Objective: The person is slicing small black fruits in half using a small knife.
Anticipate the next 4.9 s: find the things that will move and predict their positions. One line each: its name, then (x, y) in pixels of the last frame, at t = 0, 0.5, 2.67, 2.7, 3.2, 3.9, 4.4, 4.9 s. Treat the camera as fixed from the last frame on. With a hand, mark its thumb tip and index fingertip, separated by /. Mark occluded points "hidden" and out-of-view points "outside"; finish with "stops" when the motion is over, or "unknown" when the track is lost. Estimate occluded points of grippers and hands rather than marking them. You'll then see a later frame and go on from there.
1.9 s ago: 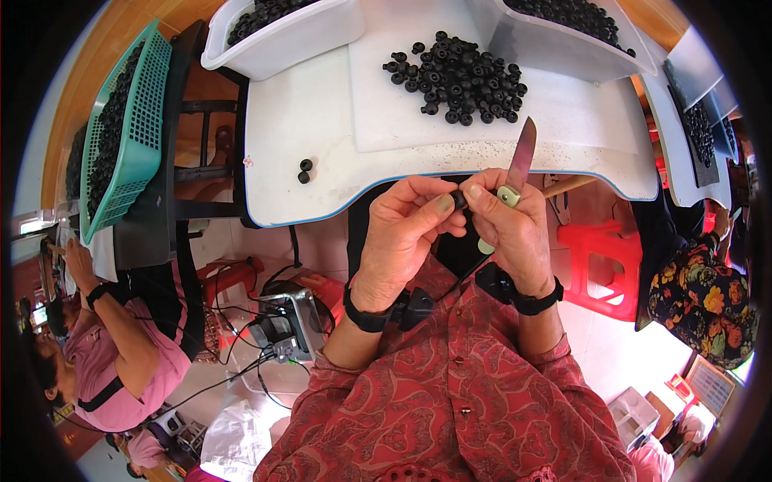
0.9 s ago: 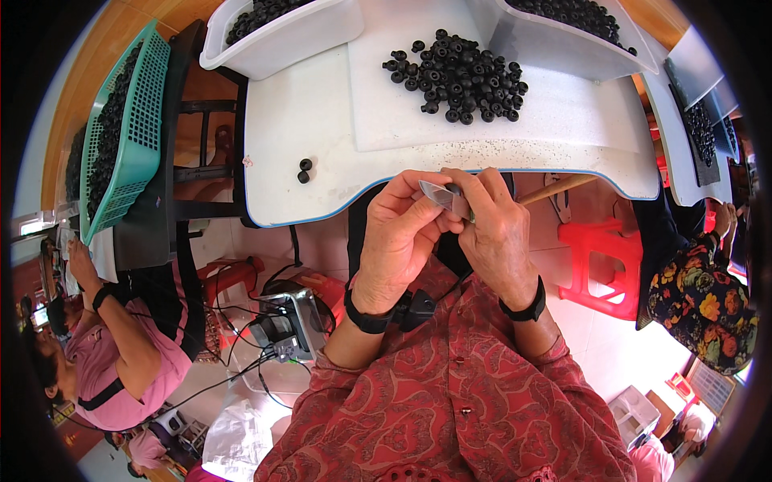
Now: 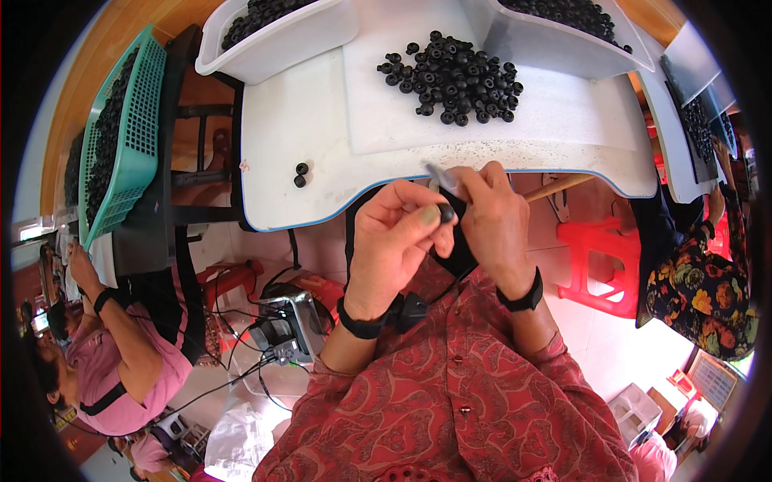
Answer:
small knife with pale green handle: (451, 184) (445, 204) (505, 187) (505, 187) (504, 187) (450, 208) (448, 208) (466, 201)
small black round fruit: (445, 213) (439, 192) (447, 201) (447, 200) (448, 202) (443, 194) (446, 197) (447, 200)
left hand: (427, 215)/(439, 203) (419, 196)/(428, 184) (433, 201)/(435, 191) (433, 201)/(435, 191) (433, 203)/(436, 193) (427, 202)/(432, 184) (429, 205)/(434, 188) (433, 202)/(436, 191)
right hand: (465, 197)/(461, 176) (444, 204)/(443, 180) (464, 189)/(456, 199) (464, 189)/(457, 199) (466, 191)/(457, 201) (454, 209)/(450, 178) (444, 211)/(441, 176) (455, 202)/(451, 166)

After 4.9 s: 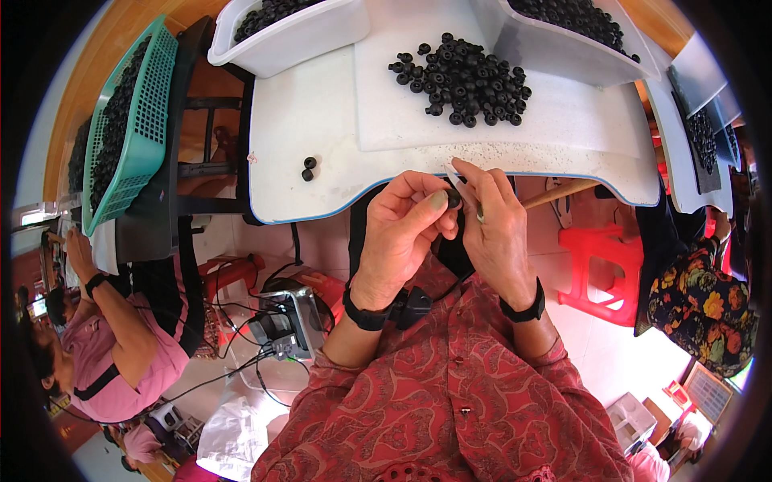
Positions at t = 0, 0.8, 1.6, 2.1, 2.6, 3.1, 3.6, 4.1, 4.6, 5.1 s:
small knife with pale green handle: (470, 200) (499, 199) (502, 199) (506, 187) (500, 197) (499, 199) (506, 198) (505, 195) stops
small black round fruit: (452, 198) (449, 188) (448, 183) (449, 179) (447, 180) (422, 154) hidden hidden hidden hidden
small black round fruit: (435, 110) (435, 110) (435, 110) (435, 110) (435, 110) (435, 110) (435, 110) (435, 110) (426, 112) (444, 161)
left hand: (438, 199)/(442, 189) (433, 188)/(438, 183) (434, 185)/(438, 182) (436, 179)/(441, 180) (434, 182)/(439, 181) (408, 149)/(411, 149) (278, 12)/(281, 14) (432, 110)/(420, 105) (438, 119)/(425, 109) (435, 164)/(440, 147)
right hand: (459, 201)/(457, 165) (459, 194)/(451, 180) (454, 192)/(456, 182) (458, 186)/(463, 177) (454, 188)/(458, 180) (452, 191)/(460, 200) (462, 191)/(471, 206) (462, 189)/(469, 202) (464, 191)/(471, 195) (471, 187)/(472, 192)

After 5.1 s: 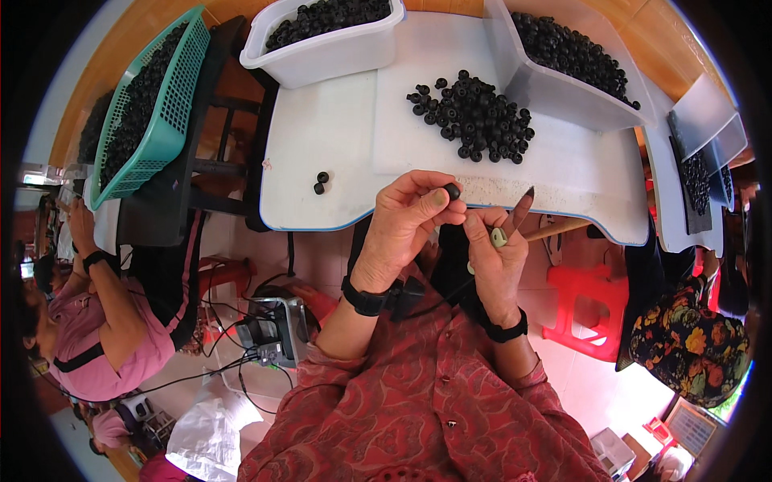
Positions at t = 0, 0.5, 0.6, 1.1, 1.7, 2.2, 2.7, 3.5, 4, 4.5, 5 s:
small knife with pale green handle: (507, 227) (517, 231) (519, 231) (519, 229) (463, 226) (458, 228) (460, 230) (457, 233) (456, 234) (510, 230) (505, 243)
small black round fruit: (451, 192) (466, 212) (470, 214) (472, 215) (474, 215) (474, 216) (472, 218) (463, 219) (461, 222) (452, 220) (452, 220)
left hand: (442, 194)/(448, 179) (452, 211)/(461, 195) (457, 213)/(463, 197) (456, 211)/(465, 200) (450, 212)/(462, 203) (450, 217)/(460, 207) (449, 222)/(457, 210) (443, 218)/(450, 212) (442, 223)/(449, 217) (438, 211)/(449, 202) (444, 215)/(449, 205)
right hand: (471, 217)/(472, 222) (483, 217)/(478, 218) (484, 217)/(480, 220) (485, 220)/(480, 225) (469, 233)/(468, 202) (460, 235)/(466, 201) (462, 237)/(462, 207) (459, 236)/(457, 208) (459, 236)/(457, 208) (473, 225)/(470, 208) (462, 228)/(468, 218)

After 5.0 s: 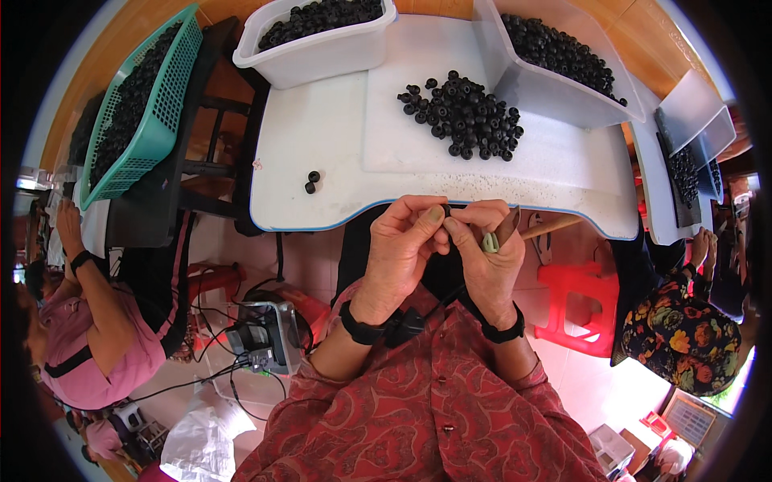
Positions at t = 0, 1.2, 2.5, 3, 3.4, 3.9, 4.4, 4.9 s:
small knife with pale green handle: (497, 236) (503, 229) (447, 231) (449, 234) (445, 233) (450, 234) (449, 229) (446, 238)
small black round fruit: (445, 211) (451, 223) (449, 220) (452, 223) (448, 224) (449, 222) (449, 239) (450, 228)
left hand: (435, 210)/(441, 201) (438, 219)/(447, 210) (431, 223)/(440, 209) (434, 226)/(444, 215) (435, 229)/(440, 217) (435, 224)/(438, 216) (438, 234)/(442, 225) (431, 227)/(439, 219)
right hand: (454, 223)/(460, 213) (462, 226)/(462, 220) (455, 234)/(450, 205) (450, 237)/(452, 209) (451, 232)/(452, 224) (455, 233)/(456, 211) (453, 235)/(454, 214) (454, 242)/(453, 216)

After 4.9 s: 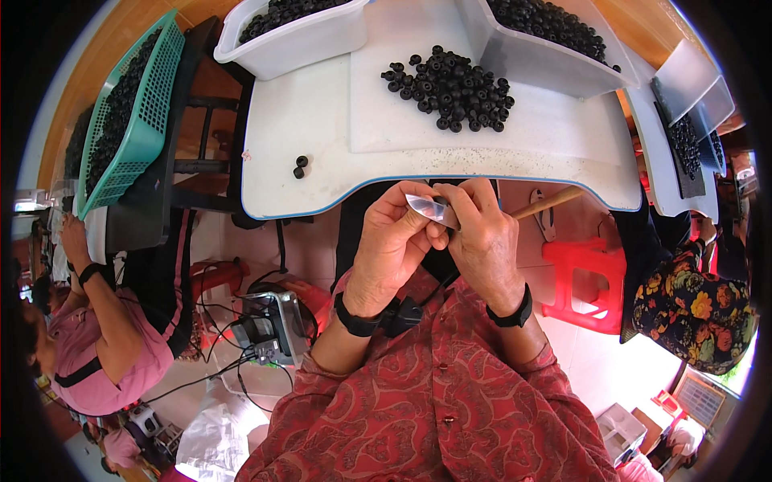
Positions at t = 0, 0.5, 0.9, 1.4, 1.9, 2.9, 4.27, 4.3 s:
small knife with pale green handle: (439, 213) (443, 214) (448, 210) (438, 228) (437, 234) (437, 214) stops
small black round fruit: (440, 201) (443, 203) (444, 221) (431, 195) (431, 197) (440, 202) stops

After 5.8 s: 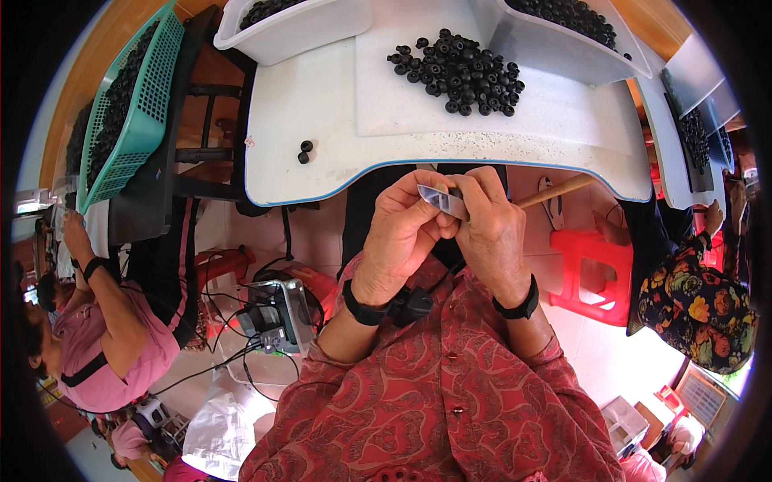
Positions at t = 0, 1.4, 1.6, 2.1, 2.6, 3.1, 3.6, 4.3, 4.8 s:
small knife with pale green handle: (450, 204) (503, 186) (507, 187) (504, 195) (450, 197) (453, 192) (452, 194) (451, 199) (450, 200)
right hand: (453, 204)/(455, 182) (463, 188)/(458, 189) (468, 191)/(464, 194) (467, 194)/(460, 183) (454, 204)/(457, 168) (456, 201)/(457, 167) (457, 204)/(458, 168) (453, 201)/(458, 173) (450, 203)/(458, 180)

